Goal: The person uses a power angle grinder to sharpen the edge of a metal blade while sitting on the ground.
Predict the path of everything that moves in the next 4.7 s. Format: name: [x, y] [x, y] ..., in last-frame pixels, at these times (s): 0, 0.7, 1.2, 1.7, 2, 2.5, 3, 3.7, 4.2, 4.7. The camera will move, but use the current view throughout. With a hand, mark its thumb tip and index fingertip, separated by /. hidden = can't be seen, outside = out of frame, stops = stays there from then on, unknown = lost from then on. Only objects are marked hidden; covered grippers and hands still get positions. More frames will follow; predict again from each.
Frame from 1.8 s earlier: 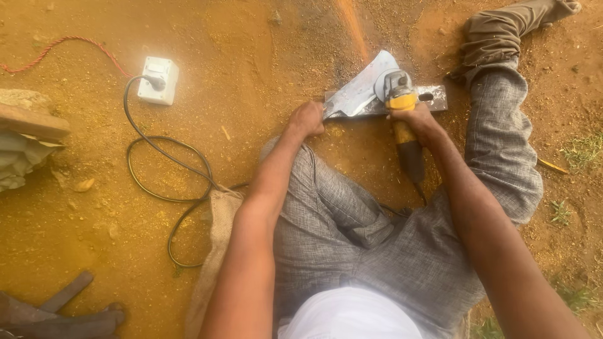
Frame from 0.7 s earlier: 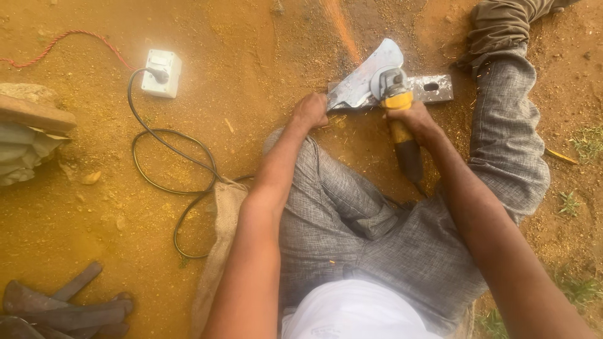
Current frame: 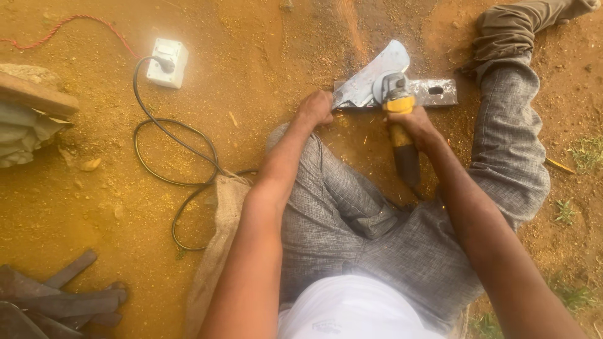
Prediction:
yellow and black angle grinder: [400, 129] [415, 123] [439, 115] [431, 118] [421, 115] [415, 110] [417, 120] [414, 115] [410, 104] [411, 109]
broad curved metal blade: [372, 77] [366, 82] [346, 92] [343, 111] [357, 104] stops
left hand: [326, 116]/[322, 114] [335, 119]/[317, 110] [335, 136]/[328, 129] [337, 142]/[334, 135] [397, 117]/[390, 132] [409, 106]/[414, 125] [410, 113]/[414, 126] [406, 108]/[405, 111] [395, 99]/[408, 104] [398, 100]/[411, 107]
right hand: [385, 124]/[387, 117] [404, 112]/[412, 104] [438, 98]/[441, 90] [430, 101]/[434, 96] [416, 98]/[417, 91] [400, 92]/[404, 93] [400, 103]/[402, 106] [400, 97]/[402, 103] [391, 92]/[400, 95] [393, 92]/[398, 94]

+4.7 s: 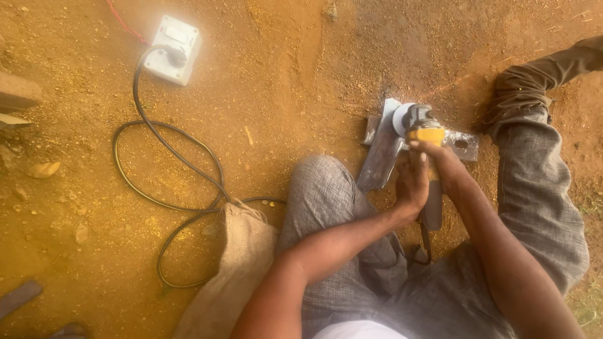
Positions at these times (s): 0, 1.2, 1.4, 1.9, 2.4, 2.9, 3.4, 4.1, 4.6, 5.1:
yellow and black angle grinder: [428, 163] [425, 158] [426, 152] [426, 158] [440, 147] [439, 154] [438, 149] [435, 169] [435, 173] [432, 174]
left hand: [421, 153]/[424, 158] [412, 151]/[427, 151] [415, 147]/[428, 156] [418, 149]/[426, 161] [438, 150]/[437, 155] [436, 153]/[438, 166] [432, 147]/[438, 157] [437, 172]/[420, 168] stops
right hand: [416, 144]/[413, 143] [409, 140]/[411, 140] [411, 139]/[414, 140] [414, 140]/[411, 141] [429, 126]/[425, 132] [425, 130]/[418, 138] [419, 128]/[419, 136] [431, 147]/[416, 154] [430, 152]/[416, 155] [428, 154]/[413, 157]

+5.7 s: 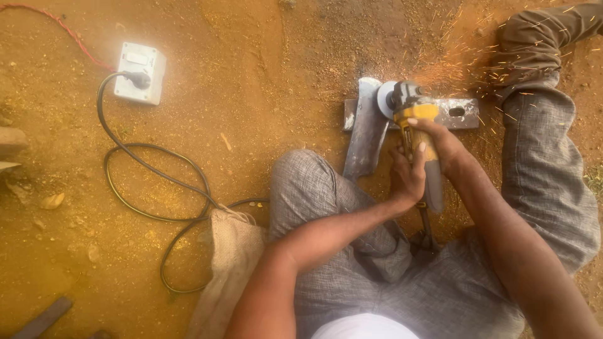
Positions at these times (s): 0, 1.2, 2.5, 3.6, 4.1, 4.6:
yellow and black angle grinder: [421, 142] [434, 163] [422, 160] [428, 150] [427, 144] [417, 133]
left hand: [422, 148]/[412, 148] [432, 162]/[422, 169] [423, 161]/[406, 165] [429, 148]/[409, 159] [422, 141]/[407, 149] [410, 129]/[406, 132]
right hand: [413, 124]/[403, 134] [424, 148]/[424, 147] [414, 143]/[409, 141] [416, 132]/[414, 128] [412, 126]/[409, 124] [402, 115]/[401, 114]

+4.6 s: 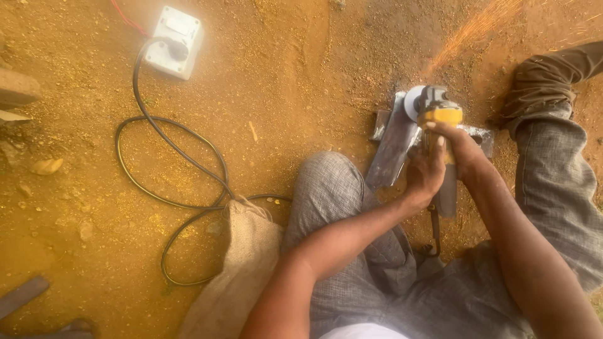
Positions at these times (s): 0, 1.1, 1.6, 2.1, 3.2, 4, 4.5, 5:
yellow and black angle grinder: [443, 145] [435, 137] [436, 138] [440, 135] [458, 161] [504, 184] [515, 188] [521, 184]
broad curved metal blade: [396, 140] [396, 140] [396, 140] [396, 140] [396, 140] [377, 139] [392, 140] [385, 118]
left hand: [439, 140]/[429, 144] [426, 132]/[437, 135] [430, 129]/[439, 144] [434, 129]/[439, 137] [422, 150]/[413, 152] [329, 157]/[325, 146] [330, 156]/[334, 141] [324, 145]/[321, 139]
right hand: [433, 125]/[426, 125] [420, 121]/[422, 123] [421, 120]/[424, 124] [426, 117]/[427, 118] [460, 144]/[450, 136] [535, 169]/[509, 147] [553, 175]/[525, 148] [561, 171]/[530, 138]

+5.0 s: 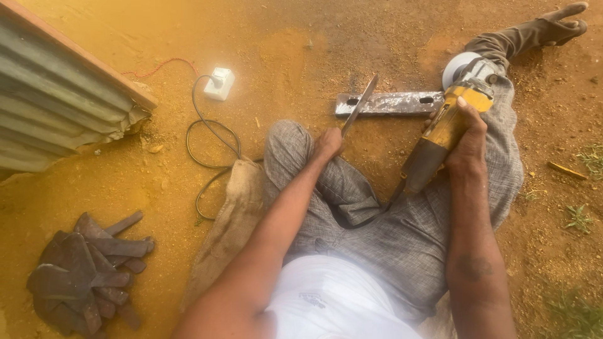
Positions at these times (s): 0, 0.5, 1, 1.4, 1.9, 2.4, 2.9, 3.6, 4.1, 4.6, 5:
yellow and black angle grinder: [449, 125] [443, 123] [434, 127] [424, 126] [419, 113] [427, 115] [434, 121] [426, 116] [423, 116] [419, 115] [414, 116]
broad curved metal blade: [360, 105] [350, 100] stops
left hand: [338, 144]/[337, 141] [338, 137]/[338, 139] [344, 137]/[345, 141] [413, 123]/[408, 139] [421, 110]/[424, 124] [429, 114]/[426, 129] [430, 113]/[438, 132] [414, 107]/[431, 122] [412, 108]/[427, 125] [405, 113]/[426, 120] [400, 113]/[424, 123]
right hand: [458, 102]/[452, 93] [451, 102]/[446, 96] [434, 109]/[432, 106] [422, 105]/[421, 109] [409, 93]/[411, 102] [416, 95]/[425, 103] [426, 103]/[432, 113] [408, 97]/[415, 107] [404, 99]/[412, 108] [395, 104]/[410, 109] [394, 107]/[403, 111]

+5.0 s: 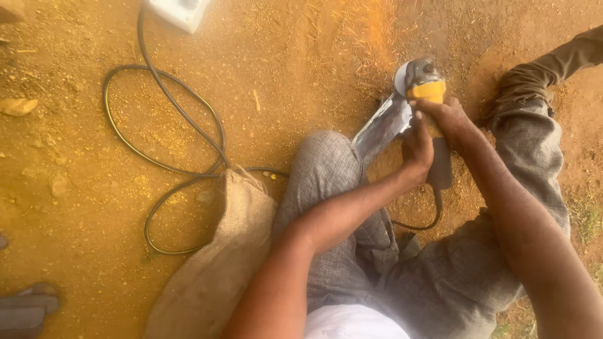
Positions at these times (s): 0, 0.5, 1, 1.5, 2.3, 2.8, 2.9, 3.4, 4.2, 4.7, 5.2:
yellow and black angle grinder: [432, 121] [434, 126] [420, 133] [422, 129] [412, 135] [415, 125] [406, 135] [404, 137] [434, 117] [426, 117] [437, 115]
left hand: [419, 113]/[431, 124] [416, 121]/[433, 133] [404, 132]/[418, 131] [405, 130]/[421, 131] [404, 133]/[418, 135] [402, 138]/[416, 138] [403, 138]/[416, 138] [402, 136]/[413, 136] [423, 115]/[429, 129] [419, 111]/[424, 121] [425, 109]/[429, 127]
right hand: [418, 105]/[419, 107] [418, 112]/[419, 114] [403, 127]/[404, 125] [403, 132]/[402, 127] [396, 132]/[399, 130] [394, 124]/[402, 124] [388, 133]/[395, 131] [390, 135]/[395, 133] [423, 105]/[423, 107] [414, 104]/[415, 105] [425, 98]/[424, 103]

